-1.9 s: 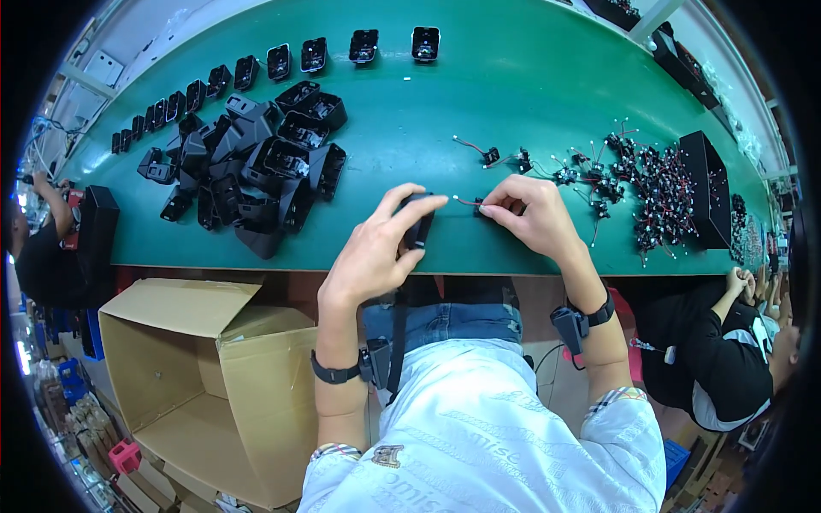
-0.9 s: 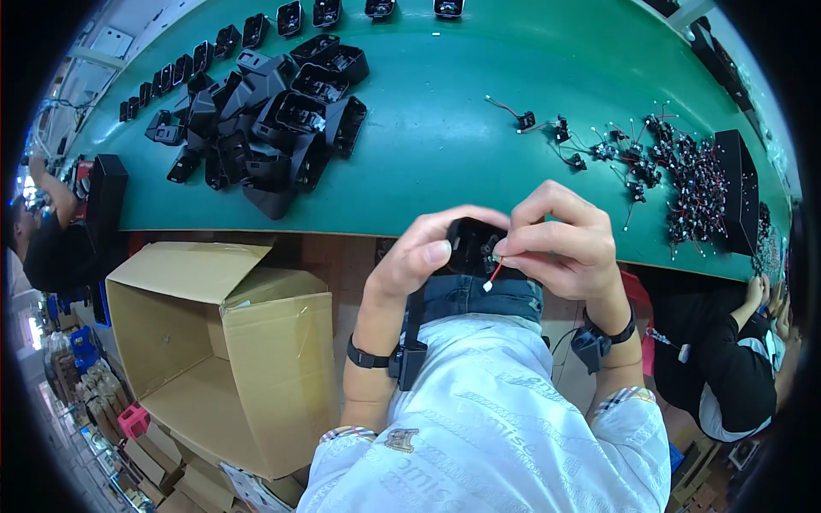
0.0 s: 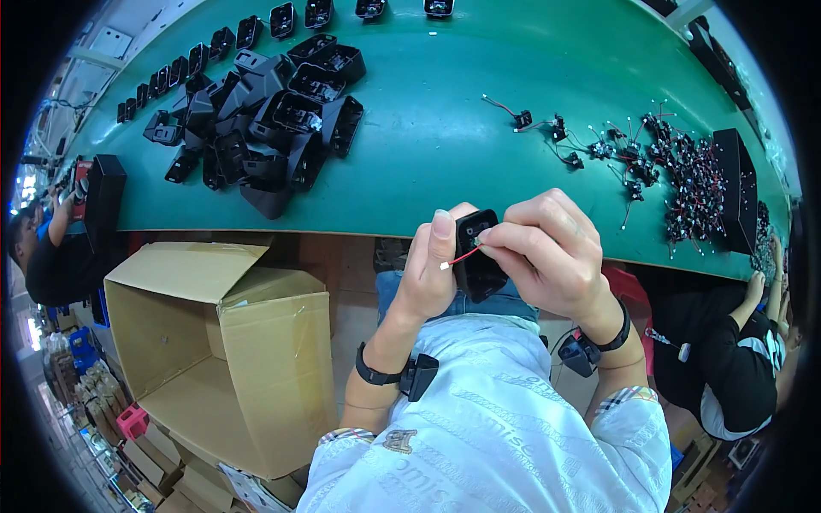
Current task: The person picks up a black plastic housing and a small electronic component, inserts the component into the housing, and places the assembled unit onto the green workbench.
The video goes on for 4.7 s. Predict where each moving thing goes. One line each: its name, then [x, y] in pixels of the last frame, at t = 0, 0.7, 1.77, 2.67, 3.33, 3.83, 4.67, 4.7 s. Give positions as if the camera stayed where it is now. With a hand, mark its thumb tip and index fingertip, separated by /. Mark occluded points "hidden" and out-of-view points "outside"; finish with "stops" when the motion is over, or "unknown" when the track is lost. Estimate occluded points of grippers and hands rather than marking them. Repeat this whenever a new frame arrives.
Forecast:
black plastic housing: [478, 255] [484, 258] [515, 303] outside outside [452, 3] [432, 4] [432, 4]
left hand: [431, 208]/[488, 228] [469, 210]/[498, 185] [545, 336]/[498, 219] [439, 178]/[431, 157] [443, 184]/[446, 178] [446, 184]/[448, 180] [366, 139]/[349, 98] [368, 140]/[353, 99]
right hand: [489, 242]/[495, 236] [494, 258]/[483, 215] [527, 295]/[546, 273] [491, 5]/[486, 9] outside/[472, 10] [467, 12]/[476, 29] [506, 122]/[521, 110] [506, 122]/[519, 111]

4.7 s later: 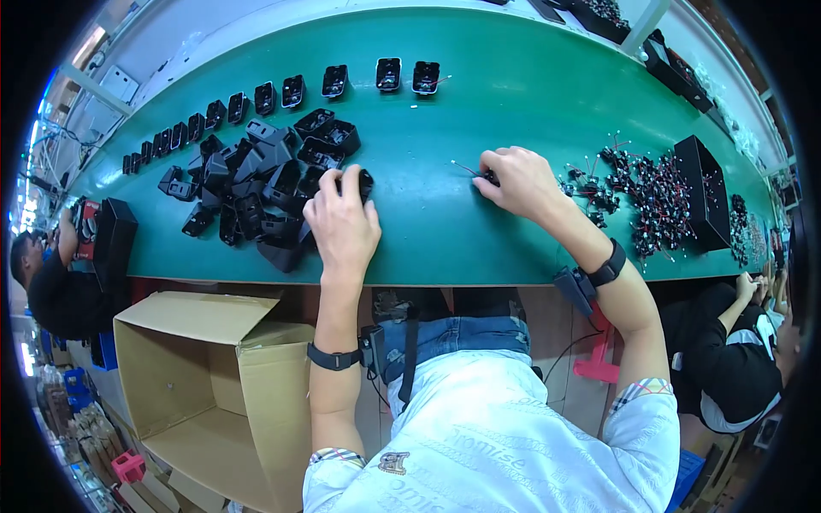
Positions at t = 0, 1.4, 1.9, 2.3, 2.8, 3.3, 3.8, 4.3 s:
black plastic housing: [354, 192] [453, 254] [465, 264] [485, 258] [482, 259] [500, 248] [474, 262] [486, 269]
small electronic component with red wire: [488, 176] [455, 267] [461, 280] [481, 280] hidden hidden hidden hidden
left hand: [366, 203]/[352, 168] [438, 198]/[470, 233] [467, 212]/[474, 250] [490, 215]/[485, 248] [475, 194]/[474, 196] [457, 210]/[464, 202] [486, 285]/[474, 237] [497, 298]/[486, 248]
right hand: [480, 179]/[491, 167] [464, 268]/[470, 261] [474, 283]/[473, 274] [493, 278]/[492, 267] [487, 294]/[491, 264] [538, 253]/[482, 224] [517, 251]/[482, 246] [533, 260]/[487, 254]

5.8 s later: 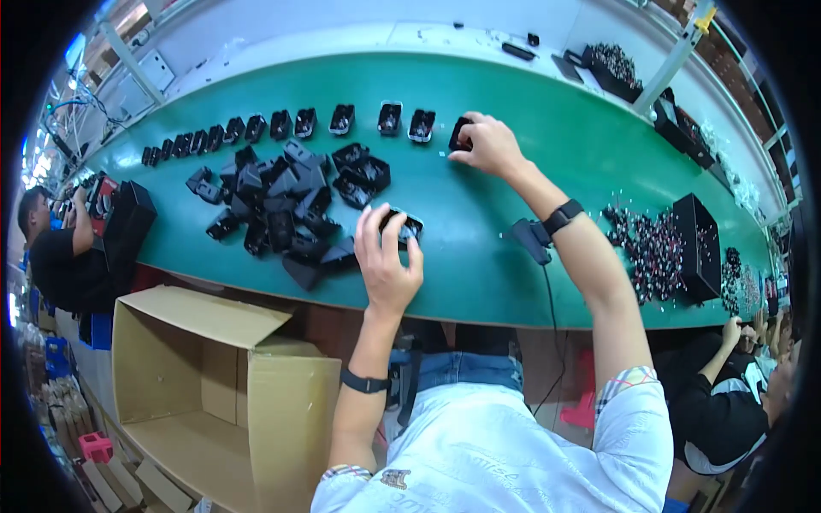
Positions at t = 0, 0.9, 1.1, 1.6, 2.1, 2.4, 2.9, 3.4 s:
black plastic housing: [400, 228] [426, 250] [424, 249] [425, 251] [467, 285] [476, 295] [485, 306] [479, 308]
small electronic component with red wire: [532, 232] [532, 232] [538, 221] [533, 217] [494, 281] [499, 294] [495, 312] [490, 313]
left hand: [408, 240]/[401, 216] [439, 265]/[425, 217] [439, 262]/[421, 215] [442, 268]/[420, 219] [487, 316]/[466, 244] [490, 327]/[471, 259] [497, 343]/[494, 268] [502, 349]/[490, 270]
right hand: [453, 160]/[465, 145] [539, 241]/[534, 228] [527, 231]/[525, 224] [520, 220]/[510, 211] [494, 296]/[501, 284] [500, 314]/[504, 303] [501, 325]/[505, 316] [507, 344]/[499, 320]

